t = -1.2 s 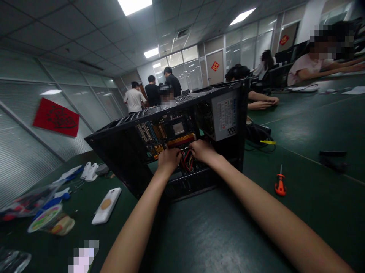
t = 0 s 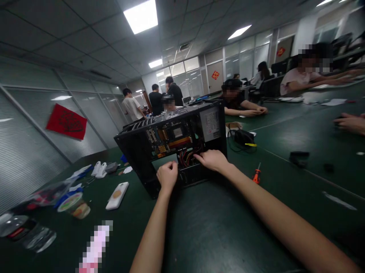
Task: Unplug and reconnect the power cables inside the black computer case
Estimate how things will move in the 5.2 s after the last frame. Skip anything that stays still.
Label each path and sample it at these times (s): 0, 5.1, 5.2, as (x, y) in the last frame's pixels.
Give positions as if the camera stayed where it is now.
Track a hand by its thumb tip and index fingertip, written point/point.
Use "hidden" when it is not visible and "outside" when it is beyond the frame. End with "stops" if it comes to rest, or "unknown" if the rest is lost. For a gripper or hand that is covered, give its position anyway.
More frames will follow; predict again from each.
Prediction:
black computer case: (176, 146) (173, 157) (175, 157)
left hand: (174, 162)/(175, 170) (153, 165)/(155, 169) (157, 169)/(158, 171)
right hand: (194, 157)/(203, 160) (160, 232)/(171, 225) (172, 226)/(179, 216)

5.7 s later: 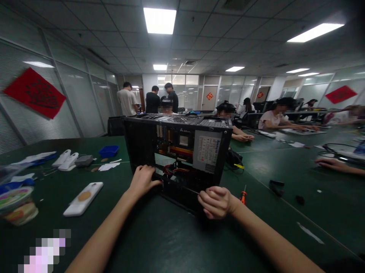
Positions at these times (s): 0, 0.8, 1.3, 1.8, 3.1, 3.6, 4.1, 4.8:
black computer case: (176, 161) (177, 157) (175, 155) (175, 155) (178, 151) stops
left hand: (162, 182)/(155, 176) (166, 187)/(160, 181) (171, 181)/(165, 179) (164, 185)/(164, 179) (165, 186)/(165, 180) (165, 186)/(165, 180) (174, 180)/(168, 180) (175, 175)/(174, 170)
right hand: (205, 210)/(197, 201) (198, 192)/(192, 183) (198, 179)/(197, 173) (197, 181)/(197, 173) unknown

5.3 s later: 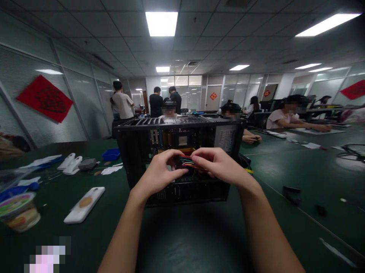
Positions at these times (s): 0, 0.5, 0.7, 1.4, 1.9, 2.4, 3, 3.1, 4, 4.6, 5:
multicolored power cable bundle with black connector: (185, 162) (190, 163) (190, 163) (187, 164) (187, 168) (191, 174) (188, 173) (188, 174) (194, 162) (191, 159) (183, 157)
left hand: (187, 170)/(186, 157) (190, 176)/(193, 152) (191, 176)/(192, 151) (184, 174)/(191, 154) (190, 180)/(194, 154) (206, 194)/(202, 162) (199, 189)/(197, 161) (199, 189)/(197, 161) (191, 173)/(196, 149) (182, 159)/(183, 153) (175, 157)/(175, 151)
right hand: (190, 159)/(189, 164) (187, 170)/(191, 173) (186, 166)/(192, 173) (184, 172)/(181, 174) (188, 180)/(185, 178) (192, 186)/(193, 186) (188, 184)/(193, 184) (187, 185)/(193, 184) (187, 165)/(192, 169) (180, 157)/(182, 159) (190, 149)/(183, 138)

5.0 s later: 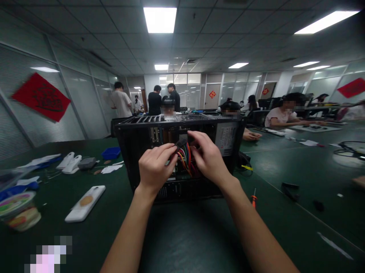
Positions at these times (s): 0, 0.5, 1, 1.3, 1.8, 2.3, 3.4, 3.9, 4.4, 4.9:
multicolored power cable bundle with black connector: (185, 154) (184, 166) (188, 165) (186, 166) (184, 167) (185, 167) (187, 166) (185, 167) stops
left hand: (176, 154)/(177, 149) (174, 161)/(175, 159) (182, 159)/(183, 157) (179, 161)/(181, 158) (178, 161)/(178, 158) (179, 161)/(178, 159) (187, 159)/(183, 166) (185, 169)/(181, 175) stops
right hand: (192, 147)/(184, 136) (192, 160)/(188, 154) (196, 161)/(193, 159) (194, 162)/(191, 160) (192, 164)/(191, 163) (192, 165)/(191, 163) (191, 161)/(190, 158) (192, 163)/(184, 160) stops

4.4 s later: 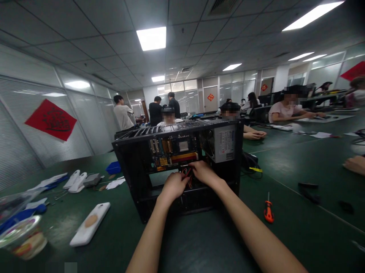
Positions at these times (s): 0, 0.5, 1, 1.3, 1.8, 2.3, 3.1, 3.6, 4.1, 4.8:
left hand: (188, 177)/(187, 183) (188, 176)/(187, 181) (188, 177)/(187, 182) (188, 176)/(186, 181) (187, 177)/(186, 181) (189, 175)/(187, 170) (189, 175)/(186, 169) (189, 176)/(187, 172) stops
right hand: (194, 168)/(186, 166) (194, 168)/(187, 166) (194, 167)/(188, 165) (193, 166)/(191, 166) (193, 166)/(194, 168) stops

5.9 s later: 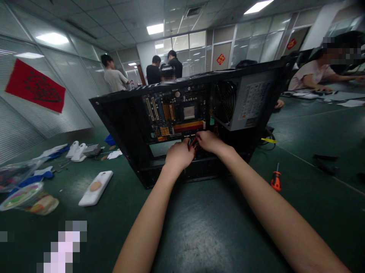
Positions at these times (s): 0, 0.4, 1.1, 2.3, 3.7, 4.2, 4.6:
left hand: (191, 148)/(189, 144) (188, 138)/(186, 141) (186, 139)/(186, 141) (187, 139)/(185, 141) (187, 139)/(187, 140) (186, 139)/(187, 139) (189, 148)/(186, 150)
right hand: (197, 137)/(195, 141) (197, 138)/(196, 141) (198, 138)/(196, 141) (198, 137)/(197, 137) (200, 137)/(195, 138) (197, 136)/(196, 136) (205, 134)/(205, 136)

